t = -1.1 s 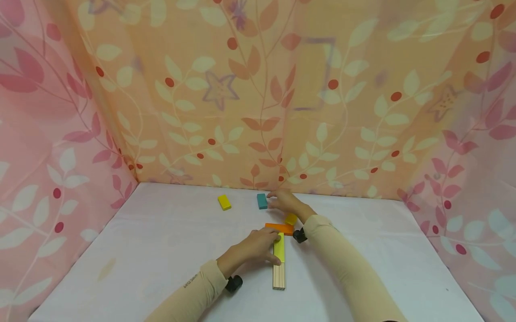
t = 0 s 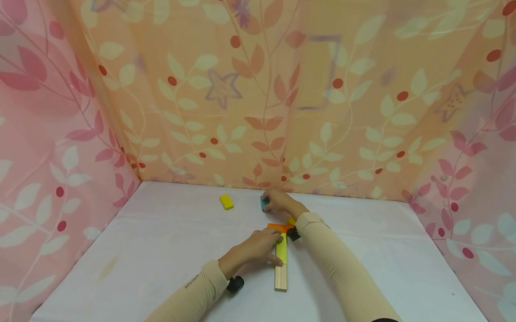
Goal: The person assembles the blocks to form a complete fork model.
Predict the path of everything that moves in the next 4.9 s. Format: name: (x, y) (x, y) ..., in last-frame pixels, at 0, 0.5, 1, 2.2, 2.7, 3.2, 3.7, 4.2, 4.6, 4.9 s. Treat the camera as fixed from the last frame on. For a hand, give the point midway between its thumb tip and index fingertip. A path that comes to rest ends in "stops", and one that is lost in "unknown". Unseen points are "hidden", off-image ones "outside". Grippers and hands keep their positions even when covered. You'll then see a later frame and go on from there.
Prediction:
teal block: (264, 203) (265, 203) (265, 203) (275, 201) (279, 206) (281, 209) (282, 214) stops
right hand: (262, 206) (262, 207) (261, 205) (270, 204) (275, 209) (277, 211) (277, 215) (278, 217) stops

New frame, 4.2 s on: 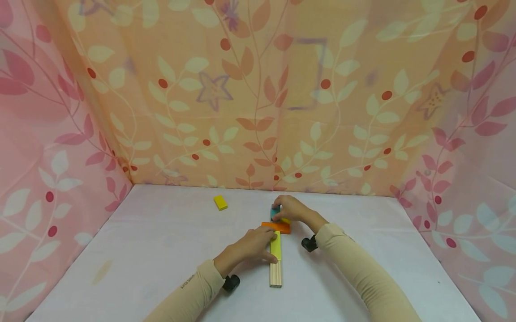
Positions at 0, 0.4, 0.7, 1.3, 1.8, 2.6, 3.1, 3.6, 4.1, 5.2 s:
right hand: (271, 216) (271, 217) (271, 218) (272, 218) (273, 217) (273, 218) (273, 217) (282, 215) (284, 218) (283, 225)

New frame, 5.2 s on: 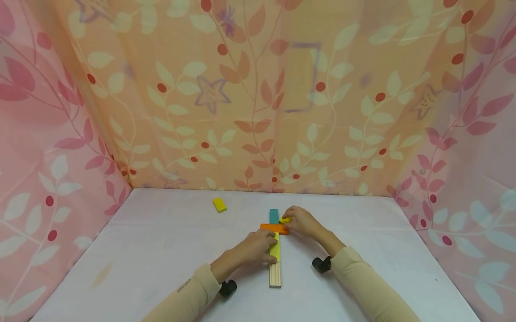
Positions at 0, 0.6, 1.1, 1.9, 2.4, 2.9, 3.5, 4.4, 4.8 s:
left hand: (276, 257) (253, 228) (233, 210) (220, 203) stops
right hand: (282, 225) (276, 237) (273, 246) (270, 256) stops

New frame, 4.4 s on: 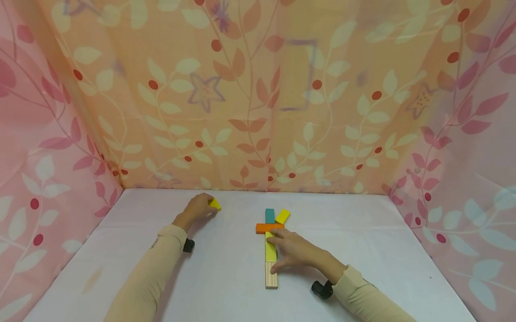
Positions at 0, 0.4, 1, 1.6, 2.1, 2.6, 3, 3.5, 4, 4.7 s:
short yellow block: (214, 204) (214, 204) (224, 200) (235, 202) (243, 204) (250, 207) (254, 209) (258, 212) stops
left hand: (214, 208) (213, 206) (223, 201) (235, 203) (243, 205) (250, 209) (256, 211) (259, 215) stops

